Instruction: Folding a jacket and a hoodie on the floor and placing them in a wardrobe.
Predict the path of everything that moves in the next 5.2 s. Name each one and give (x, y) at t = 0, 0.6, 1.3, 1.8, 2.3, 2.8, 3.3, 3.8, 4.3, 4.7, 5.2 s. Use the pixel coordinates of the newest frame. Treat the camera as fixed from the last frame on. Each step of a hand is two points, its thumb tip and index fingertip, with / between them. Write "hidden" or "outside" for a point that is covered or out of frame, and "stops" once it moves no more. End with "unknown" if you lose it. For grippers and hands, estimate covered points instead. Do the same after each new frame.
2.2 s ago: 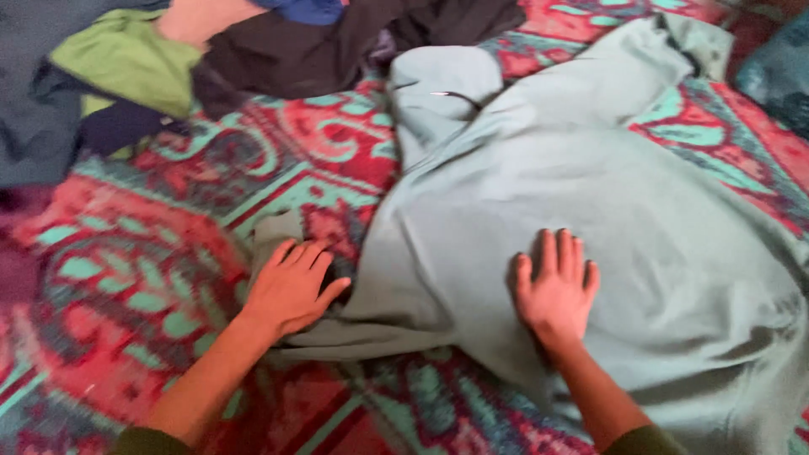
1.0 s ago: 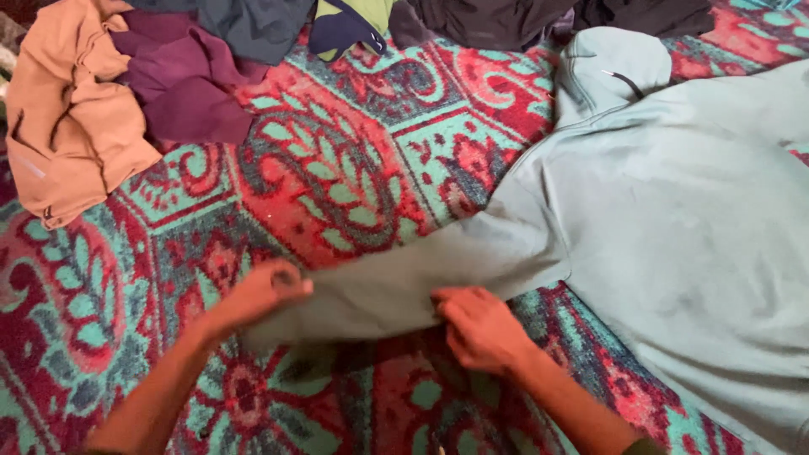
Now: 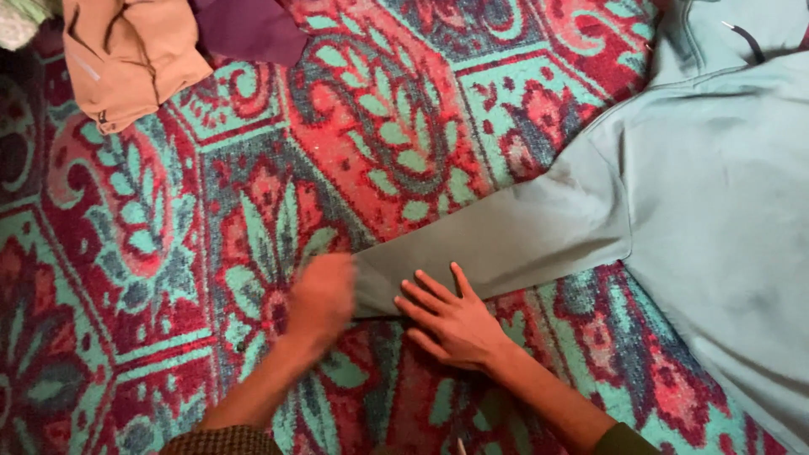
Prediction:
gray-green hoodie: (733, 202) (792, 191) (792, 191) (766, 211) (769, 233) (769, 233) (769, 233) (769, 233) (769, 233) (765, 215) (758, 227)
left hand: (355, 271)/(352, 266) (418, 220)/(414, 204) (667, 211)/(688, 195) (580, 134)/(560, 114) (653, 176)/(671, 150) outside outside outside outside (768, 356)/outside (740, 375)/(767, 375)
right hand: (414, 323)/(401, 294) (493, 256)/(490, 226) (706, 231)/(736, 215) (719, 235)/(751, 212) (722, 240)/(754, 216) outside outside outside outside outside (803, 372)/outside

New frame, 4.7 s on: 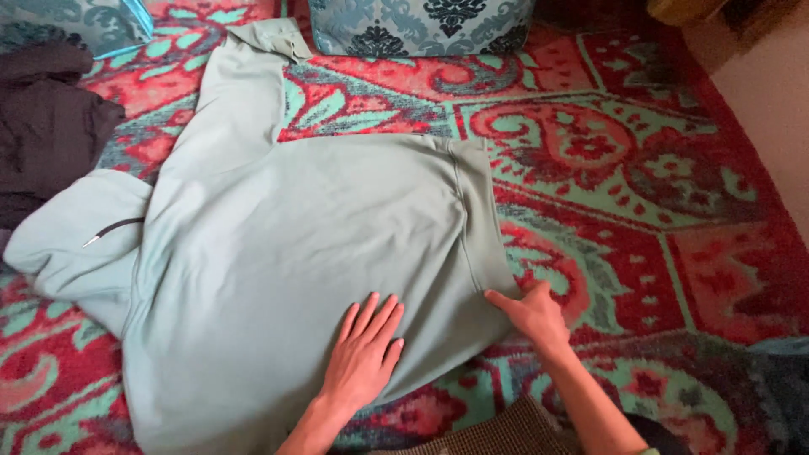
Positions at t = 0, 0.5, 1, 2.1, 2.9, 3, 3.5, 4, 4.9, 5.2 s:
gray-green hoodie: (303, 259) (310, 272) (310, 272) (324, 255) (310, 262) (312, 263) (320, 266) (327, 263) stops
left hand: (405, 341)/(406, 307) (417, 366)/(421, 338) (295, 263)/(293, 237) (182, 200)/(170, 200) outside outside outside (144, 241)/(110, 212) (251, 213)/(250, 188) (207, 203)/(188, 181)
right hand: (489, 290)/(522, 294) (421, 317)/(414, 283) (412, 243)/(402, 224) (318, 208)/(320, 182) (275, 245)/(260, 215) (274, 245)/(260, 214) (271, 242)/(259, 213) (272, 243)/(262, 215) (316, 196)/(323, 166) (320, 188)/(331, 158)

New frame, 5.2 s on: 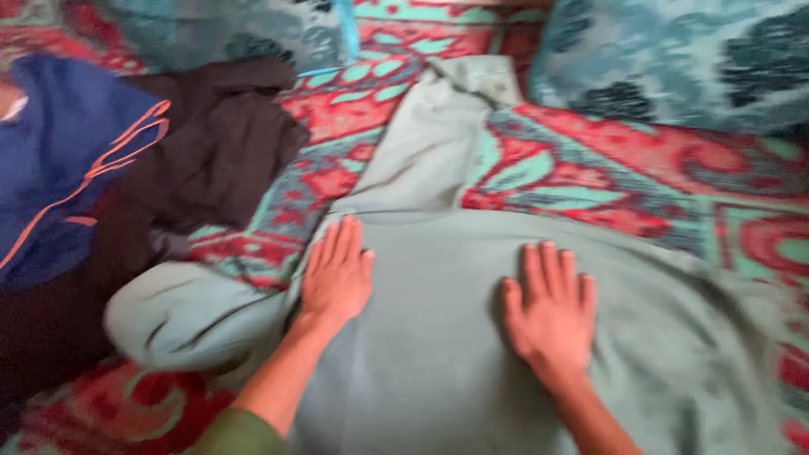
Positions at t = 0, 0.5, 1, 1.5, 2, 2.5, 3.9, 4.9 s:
gray-green hoodie: (449, 341) (449, 341) (459, 333) (466, 357) (463, 408) (453, 407) (450, 407) (468, 452)
left hand: (369, 256)/(356, 225) (495, 262)/(502, 231) (474, 223)/(476, 207) (457, 256)/(454, 243) (445, 337)/(435, 349) (436, 376)/(422, 386) (394, 287)/(373, 239) (307, 367)/(294, 378)
right hand: (510, 284)/(531, 247) (632, 287)/(640, 253) (673, 278)/(706, 245) (722, 298)/(723, 283) (779, 415)/outside (793, 450)/outside (519, 336)/(511, 321) outside/(587, 437)

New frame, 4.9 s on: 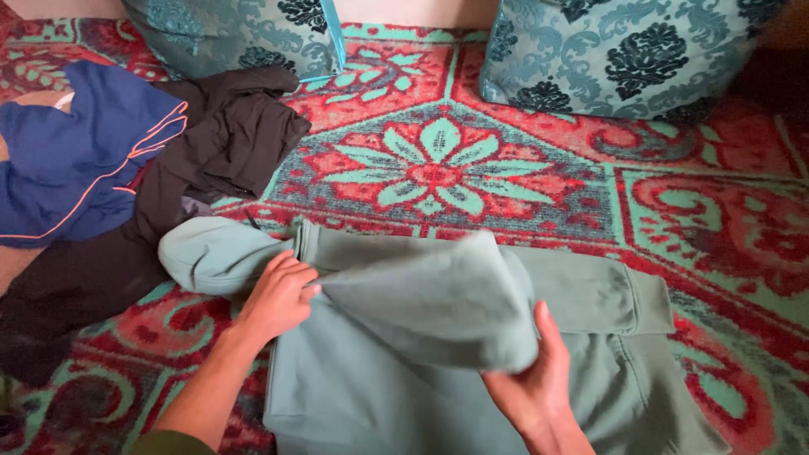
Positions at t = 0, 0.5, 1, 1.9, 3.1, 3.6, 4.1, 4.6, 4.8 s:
gray-green hoodie: (436, 348) (441, 337) (452, 329) (443, 335) (435, 332) stops
left hand: (311, 288)/(302, 293) (295, 268)/(323, 254) (279, 223)/(277, 236) (319, 261)/(322, 261) (450, 278)/(436, 243) (430, 283)/(411, 245) (432, 285)/(409, 245) (431, 284)/(410, 245) (425, 282)/(407, 241)
right hand: (538, 300)/(505, 291) (584, 316)/(594, 313) (586, 287)/(596, 291) (618, 306)/(623, 294) (572, 270)/(581, 247) (490, 288)/(486, 275) (468, 285)/(468, 284) (565, 215)/(572, 176) (497, 280)/(496, 248)

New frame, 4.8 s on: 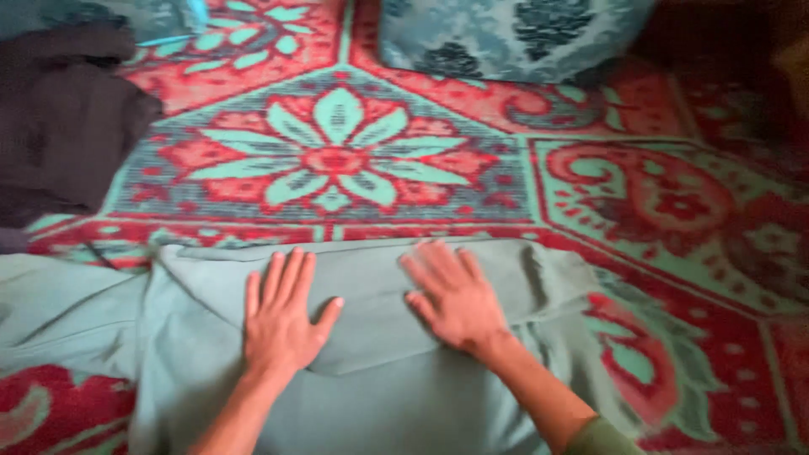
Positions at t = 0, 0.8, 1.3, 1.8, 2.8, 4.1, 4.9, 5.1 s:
gray-green hoodie: (348, 354) (348, 354) (348, 354) (354, 354) (348, 299) (346, 304) (319, 296) (340, 290)
left hand: (342, 302)/(314, 256) (333, 425)/(301, 383) outside outside (381, 271)/(388, 245) (255, 371)/(284, 348) (227, 336)/(208, 276) (170, 318)/(150, 294)
right hand: (423, 290)/(419, 252) (502, 405)/(535, 356) outside/(510, 392) (599, 435)/(567, 418) (478, 270)/(471, 242) outside/(317, 446) outside (504, 164)/(472, 140)

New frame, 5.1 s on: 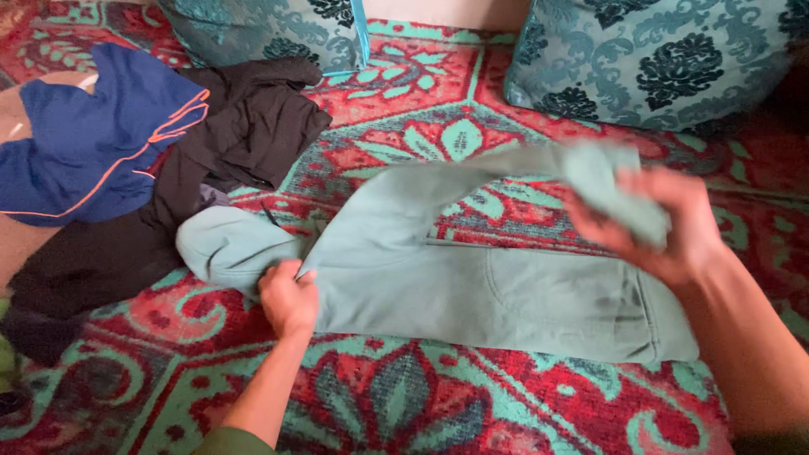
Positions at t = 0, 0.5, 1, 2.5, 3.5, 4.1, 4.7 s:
gray-green hoodie: (436, 288) (447, 285) (457, 298) (455, 297) (479, 287) (449, 289) (449, 286)
left hand: (304, 280)/(295, 258) (297, 318)/(306, 290) (295, 317)/(298, 307) (469, 287)/(466, 253) (608, 241)/(627, 261) (540, 267)/(548, 235) (584, 263)/(571, 265)
right hand: (627, 187)/(596, 167) (676, 305)/(688, 297) (689, 304)/(698, 299) (692, 331)/(736, 355) (655, 326)/(690, 289) (554, 309)/(574, 264) (601, 343)/(599, 350)

